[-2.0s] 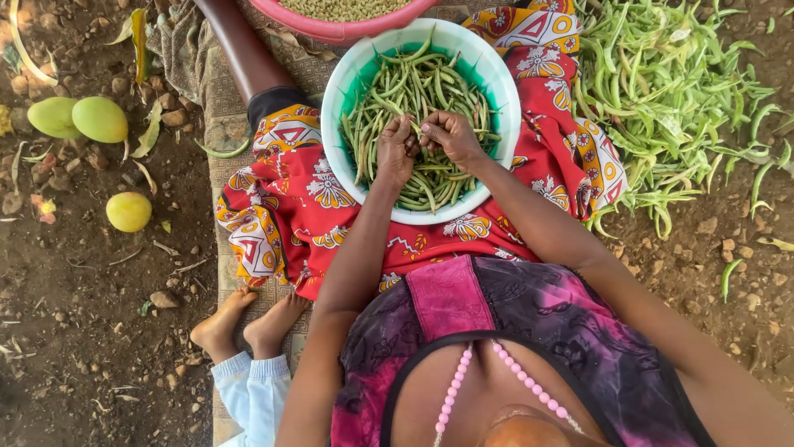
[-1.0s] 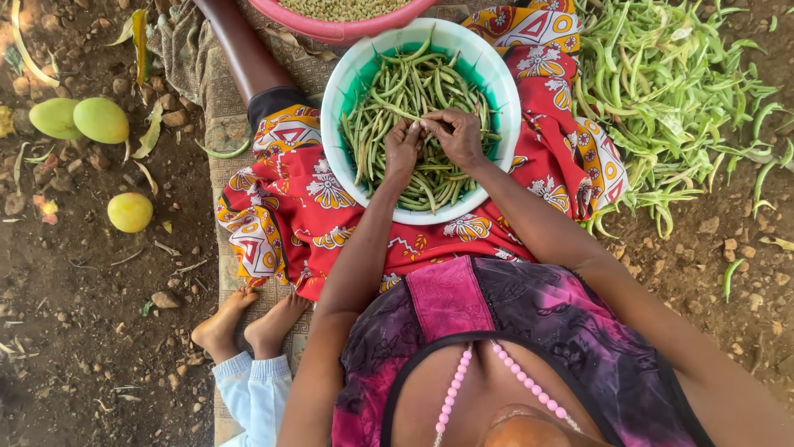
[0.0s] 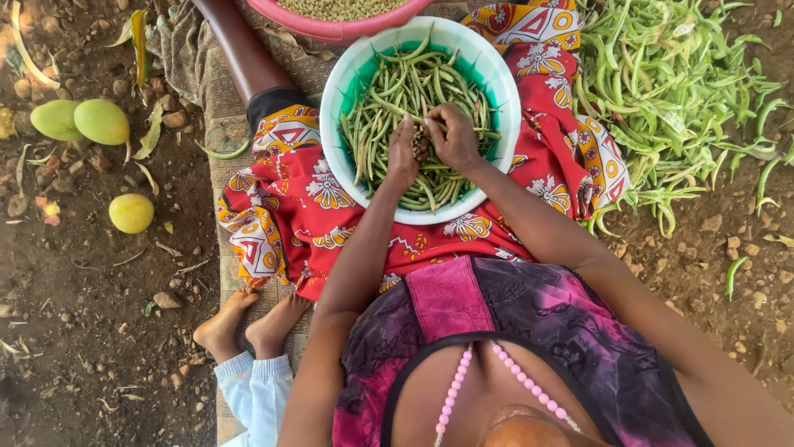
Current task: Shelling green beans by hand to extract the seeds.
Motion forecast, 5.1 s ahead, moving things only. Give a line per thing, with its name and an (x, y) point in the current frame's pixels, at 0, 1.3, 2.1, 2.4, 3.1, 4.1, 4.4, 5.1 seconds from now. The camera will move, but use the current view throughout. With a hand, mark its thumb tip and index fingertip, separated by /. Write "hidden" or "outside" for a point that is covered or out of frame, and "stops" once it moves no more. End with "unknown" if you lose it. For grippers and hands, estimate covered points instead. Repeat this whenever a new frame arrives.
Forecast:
green bean pod: (419, 120) (418, 122) (420, 122) (419, 116) (420, 119) (518, 59) hidden hidden
handful of shelled beans: (419, 145) hidden hidden hidden (414, 140) (405, 137) (398, 134) (405, 137)
left hand: (408, 117)/(425, 123) (423, 118)/(420, 127) (418, 123)/(425, 124) (410, 118)/(425, 121) (407, 113)/(423, 123) (404, 127)/(409, 119) (379, 111)/(403, 121) (397, 113)/(407, 101)
right hand: (430, 111)/(427, 119) (427, 114)/(424, 121) (426, 112)/(422, 111) (432, 106)/(426, 111) (432, 109)/(427, 114) (537, 55)/(527, 51) (518, 64)/(515, 59) (440, 99)/(436, 95)

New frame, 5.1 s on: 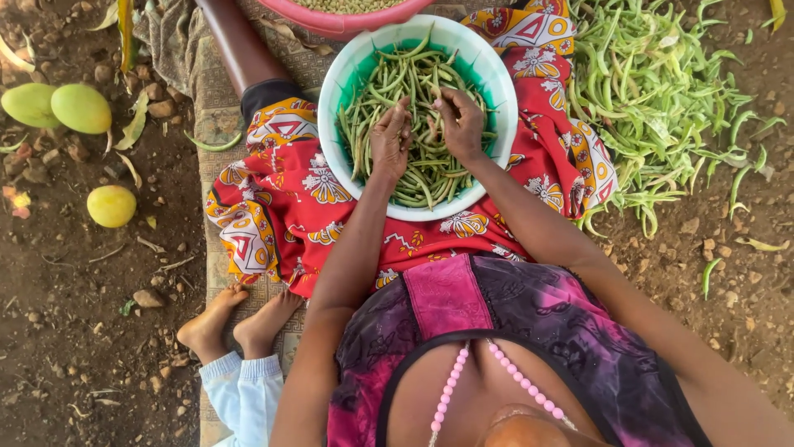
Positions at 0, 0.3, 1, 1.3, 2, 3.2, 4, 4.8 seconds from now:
green bean pod: (437, 94) (419, 114) (410, 125) (409, 124) (411, 122) (414, 126) (416, 125) (420, 118)
left hand: (396, 109)/(406, 98) (416, 114)/(416, 109) (399, 108)/(411, 118) (404, 109)/(406, 117) (405, 108)/(408, 118) (409, 110)/(411, 121) (412, 113)/(411, 123) (422, 116)/(418, 127)
right hand: (440, 97)/(436, 92) (423, 114)/(421, 117) (418, 124)/(414, 141) (417, 120)/(410, 136) (411, 126)/(423, 140) (420, 128)/(417, 133) (417, 126)/(413, 128) (421, 120)/(420, 123)

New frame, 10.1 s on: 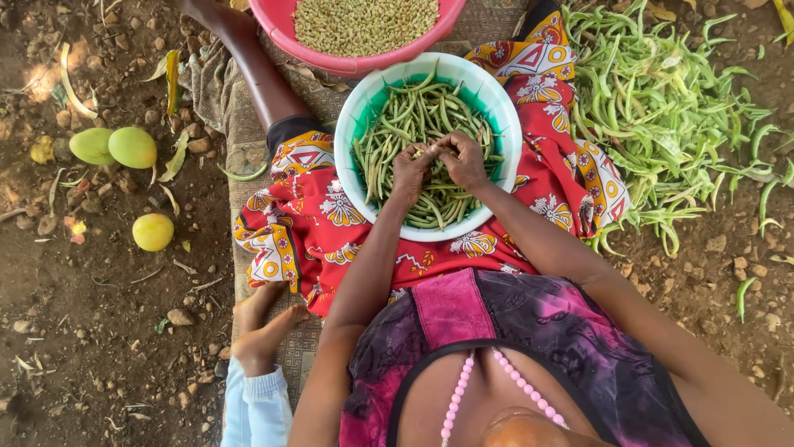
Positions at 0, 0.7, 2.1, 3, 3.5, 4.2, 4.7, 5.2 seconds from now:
left hand: (436, 144)/(432, 152) (415, 140)/(414, 144) (422, 138)/(423, 145) (431, 145)/(429, 152) (427, 149)/(435, 150) (429, 144)/(432, 153) (433, 145)/(437, 157) (432, 151)/(440, 156)

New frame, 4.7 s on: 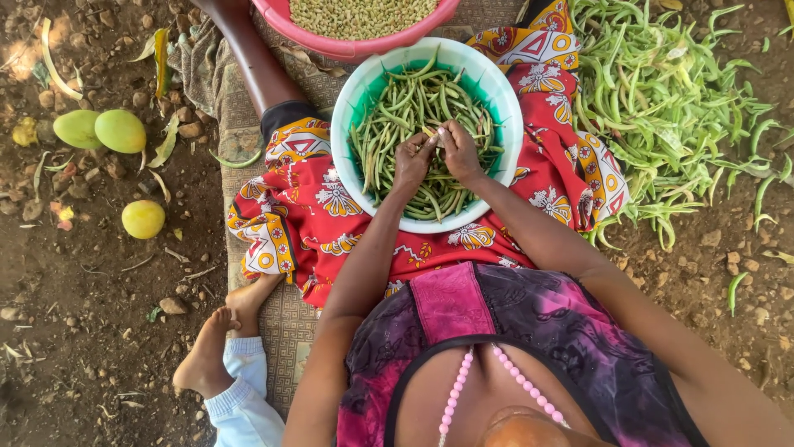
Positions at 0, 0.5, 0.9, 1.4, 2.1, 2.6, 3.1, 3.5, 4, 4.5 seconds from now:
green bean pod: hidden hidden hidden hidden hidden (438, 128) (423, 136) (426, 140) (428, 137) (433, 136)
left hand: (433, 133)/(437, 146) (432, 139)/(440, 144) (429, 133)/(436, 141) (428, 138)/(436, 136) (400, 125)/(408, 113) (392, 125)/(416, 122) (418, 124)/(422, 132) (418, 126)/(426, 133) (421, 125)/(431, 138) (433, 133)/(431, 140)
right hand: (449, 125)/(440, 135) (446, 123)/(440, 131) (442, 125)/(441, 134) (445, 124)/(440, 134) (581, 64)/(580, 42) (444, 129)/(451, 132) (435, 136)/(427, 136) (433, 142)/(429, 146) (436, 134)/(432, 134) (446, 132)/(440, 135)

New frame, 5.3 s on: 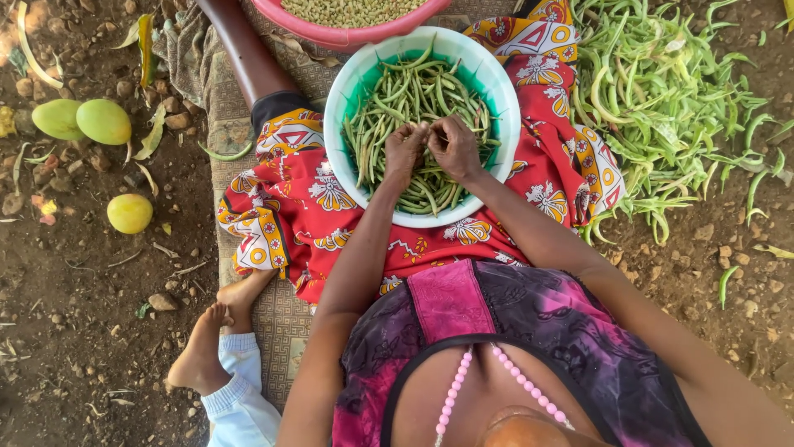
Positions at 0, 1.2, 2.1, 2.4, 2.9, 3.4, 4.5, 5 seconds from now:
green bean pod: hidden hidden hidden hidden hidden hidden (423, 119) (407, 130)
handful of shelled beans: hidden (413, 145) (407, 144) (413, 140) (432, 149) (450, 157) hidden hidden
left hand: (424, 122)/(425, 133) (415, 131)/(426, 117) (409, 123)/(421, 118) (391, 121)/(415, 110) (446, 140)/(423, 115) (419, 130)/(393, 102) (409, 117)/(405, 108) (396, 111)/(404, 109)
right hand: (434, 125)/(433, 127) (441, 116)/(436, 115) (514, 76)/(512, 81) (469, 89)/(458, 104) (451, 114)/(438, 117) (455, 132)/(434, 131) (427, 116)/(433, 125) (415, 129)/(407, 140)

